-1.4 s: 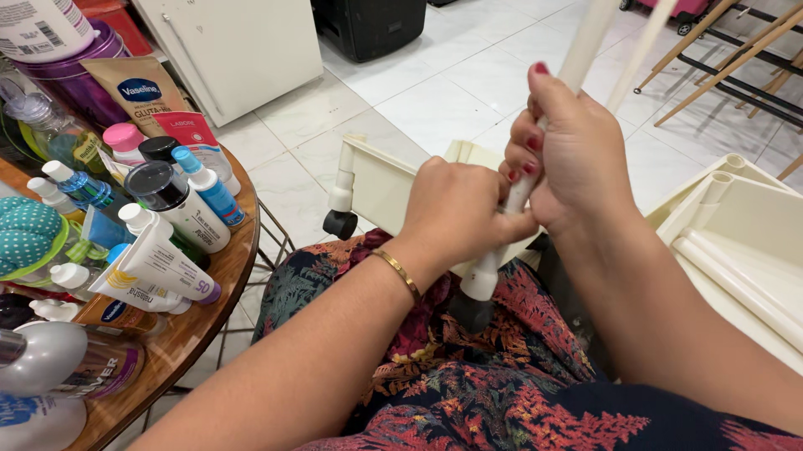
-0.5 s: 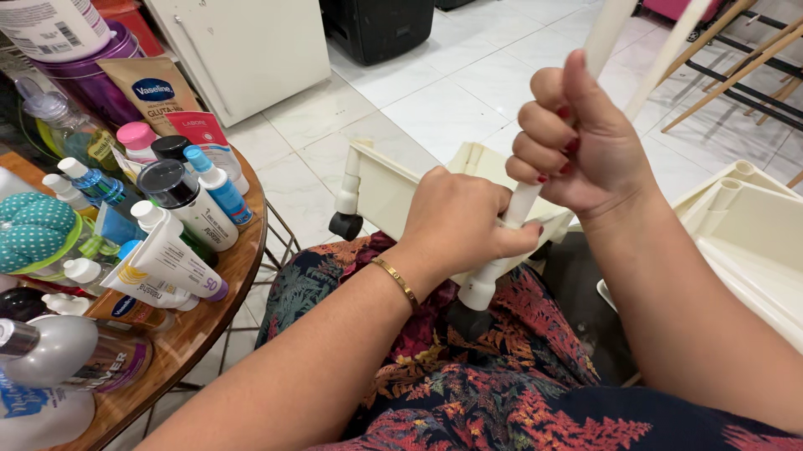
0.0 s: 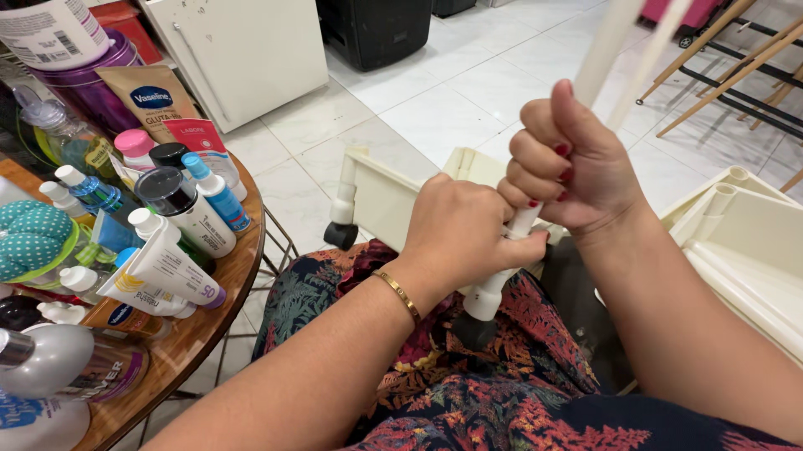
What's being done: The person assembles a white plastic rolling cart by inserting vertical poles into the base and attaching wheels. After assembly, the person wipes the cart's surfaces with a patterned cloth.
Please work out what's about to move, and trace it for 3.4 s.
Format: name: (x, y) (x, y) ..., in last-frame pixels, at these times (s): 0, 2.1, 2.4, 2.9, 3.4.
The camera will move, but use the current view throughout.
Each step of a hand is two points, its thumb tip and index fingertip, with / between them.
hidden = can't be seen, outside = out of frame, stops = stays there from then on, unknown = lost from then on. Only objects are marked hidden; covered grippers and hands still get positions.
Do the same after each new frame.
cream plastic cart base tray with black wheels: (433, 210) (467, 211) (462, 217) (450, 200) (462, 212)
white plastic pole: (637, 81) (634, 88) (650, 89) (548, 90) (558, 96)
left hand: (543, 243)/(494, 240) (468, 180)/(429, 196) (385, 137)/(366, 171) (530, 211)/(494, 215) (537, 212)/(496, 228)

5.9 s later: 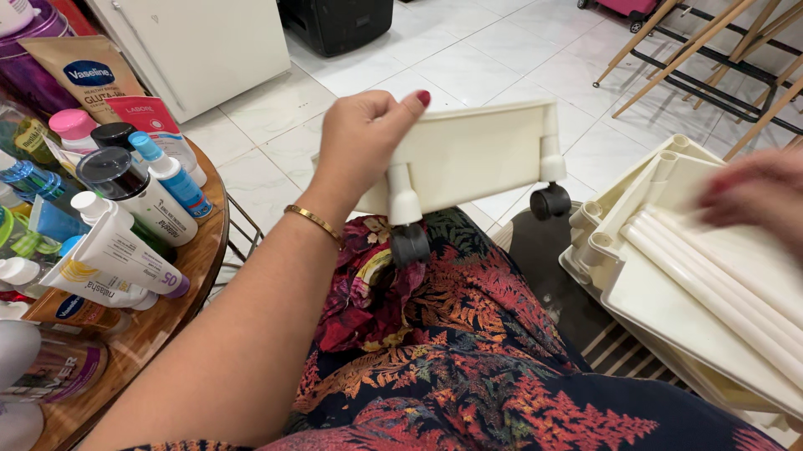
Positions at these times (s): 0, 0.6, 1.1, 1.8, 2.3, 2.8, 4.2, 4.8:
cream plastic cart base tray with black wheels: (452, 157) (418, 89) (436, 101) (421, 90) (412, 99) (379, 72) (386, 119) (395, 111)
maroon floral patterned cloth: (370, 286) (366, 285) (521, 97) (499, 63) (481, 51) (477, 92) (446, 119) (461, 115)
left hand: (424, 99)/(392, 142) (353, 9)/(328, 85) outside/(388, 67) (420, 20)/(398, 59) (383, 40)/(354, 80) outside (280, 21)/(315, 21) outside/(321, 9)
right hand: (731, 196)/(704, 194) (414, 251)/(410, 239) (531, 21)/outside outside (488, 17)/outside outside (406, 27)/outside (433, 31)/(419, 26)

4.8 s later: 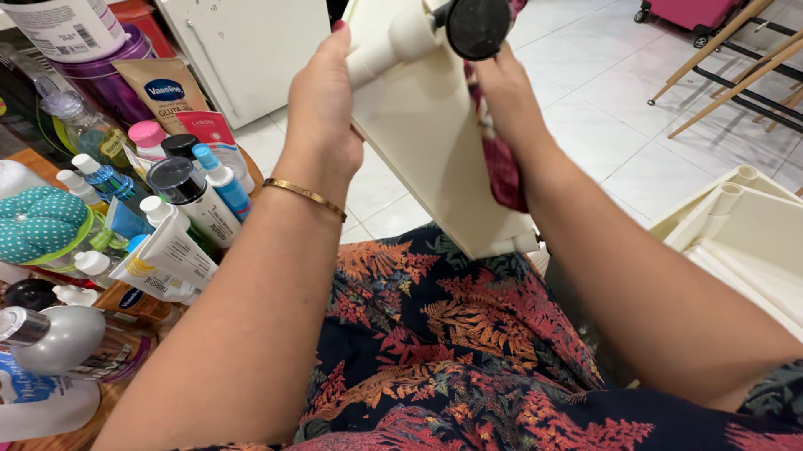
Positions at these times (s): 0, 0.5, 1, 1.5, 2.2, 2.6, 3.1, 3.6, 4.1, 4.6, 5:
cream plastic cart base tray with black wheels: (433, 132) (436, 134) (404, 138) (420, 106) (410, 104) (410, 86) (425, 111) (446, 120) (443, 131) stops
maroon floral patterned cloth: (499, 138) (505, 135) (494, 163) (502, 159) (489, 178) (470, 147) (461, 201) (479, 216) (484, 140) (470, 149) (474, 203)
left hand: (343, 28)/(367, 34) (340, 40)/(361, 46) (297, 73)/(320, 72) (364, 22)/(375, 49) (361, 37)/(364, 43) (359, 1)/(368, 28) (380, 13)/(390, 52) (429, 60)/(443, 116) (440, 52)/(442, 117) (422, 57)/(436, 102) (417, 57)/(434, 109)
right hand: (475, 52)/(461, 46) (482, 73)/(476, 71) (481, 124)/(477, 141) (463, 174)/(480, 144) (461, 193)/(461, 180) (448, 78)/(486, 31) (450, 190)/(440, 149) (465, 220)/(466, 185) (476, 136)/(481, 86) (462, 146)/(456, 103) (467, 202)/(463, 163)

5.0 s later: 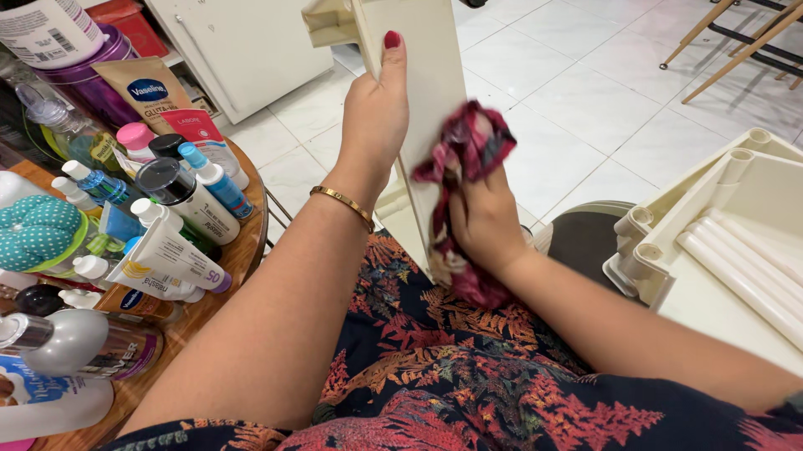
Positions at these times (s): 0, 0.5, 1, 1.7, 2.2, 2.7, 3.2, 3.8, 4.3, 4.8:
cream plastic cart base tray with black wheels: (427, 113) (414, 121) (412, 124) (406, 128) (385, 110) (392, 107) (394, 133) (414, 152) (432, 152) (418, 146)
maroon floral patterned cloth: (464, 188) (448, 126) (447, 123) (432, 140) (426, 165) (436, 189) (507, 161) (512, 161) (468, 170) (493, 195)
left hand: (395, 36)/(418, 92) (392, 44)/(412, 99) (395, 47)/(416, 94) (352, 10)/(386, 67) (316, 4)/(366, 59) outside/(366, 37) outside (280, 40)/(375, 33) (284, 27)/(363, 47) (276, 55)/(328, 70)
right hand: (457, 187)/(450, 146) (442, 123)/(440, 68) (438, 116)/(434, 63) (433, 92)/(427, 32) (416, 162)/(411, 147) (423, 192)/(418, 147) (481, 52)/(461, 52) (498, 51)/(498, 17) (423, 154)/(415, 99) (457, 187)/(464, 136)

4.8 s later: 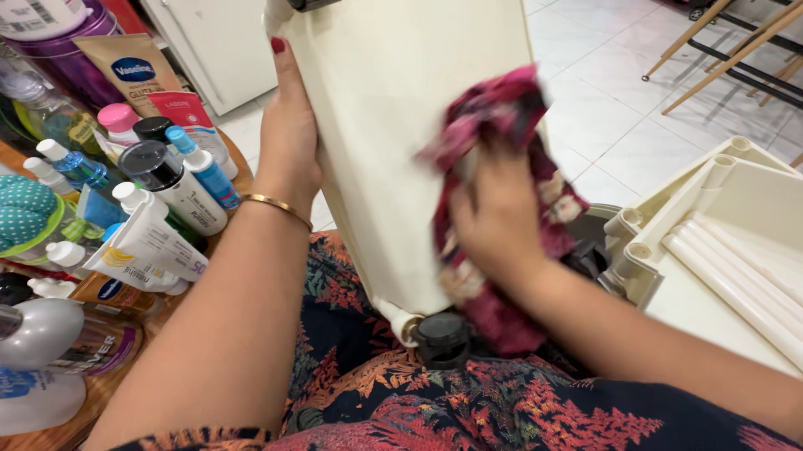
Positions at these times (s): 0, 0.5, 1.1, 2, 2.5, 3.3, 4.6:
cream plastic cart base tray with black wheels: (420, 144) (447, 128) (438, 135) (438, 142) (444, 140) (448, 141) (436, 137)
maroon floral patterned cloth: (496, 194) (479, 160) (472, 153) (485, 77) (469, 98) hidden (466, 178)
left hand: (285, 45)/(333, 65) (398, 88)/(318, 52) (386, 96)/(318, 63) (383, 95)/(304, 61) (405, 94)/(317, 51) (404, 96)/(317, 51) (389, 94)/(307, 69)
right hand: (460, 186)/(469, 135) (442, 149)/(434, 104) (429, 138)/(411, 88) (498, 106)/(506, 88) (477, 46)/outside unknown

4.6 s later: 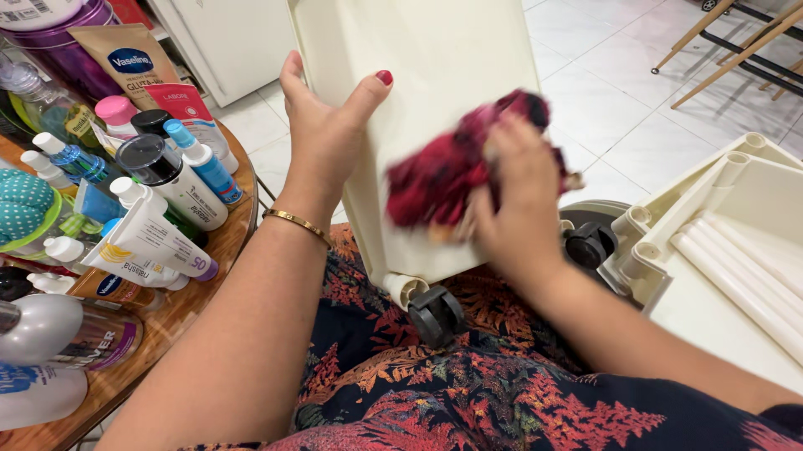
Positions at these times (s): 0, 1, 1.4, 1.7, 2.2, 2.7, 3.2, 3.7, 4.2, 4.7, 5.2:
cream plastic cart base tray with black wheels: (433, 125) (444, 133) (460, 104) (464, 139) (416, 106) (471, 150) (485, 159) (481, 156) (470, 151) (465, 155) (462, 151)
maroon floral patterned cloth: (464, 169) (556, 67) (504, 40) (472, 56) (397, 172) (412, 139) (477, 112) (421, 107) (438, 238) (432, 101) (430, 220)
left hand: (383, 79)/(296, 52) (354, 75)/(296, 53) (389, 59)/(337, 17) (458, 38)/(440, 4) (349, 40)/(323, 27) (343, 57)/(354, 53) (388, 68)/(363, 80) (377, 75)/(355, 88) (374, 81)/(355, 89) (365, 77)/(352, 99) (364, 96)/(348, 95)
right hand: (482, 181)/(492, 123) (551, 74)/(526, 82) (529, 27)/(531, 3) (458, 79)/(477, 43) (404, 191)/(409, 146) (408, 169)/(417, 102) (464, 126)/(471, 75) (416, 125)/(419, 62) (461, 263)/(441, 209) (468, 130)/(451, 77) (430, 237)/(410, 200)

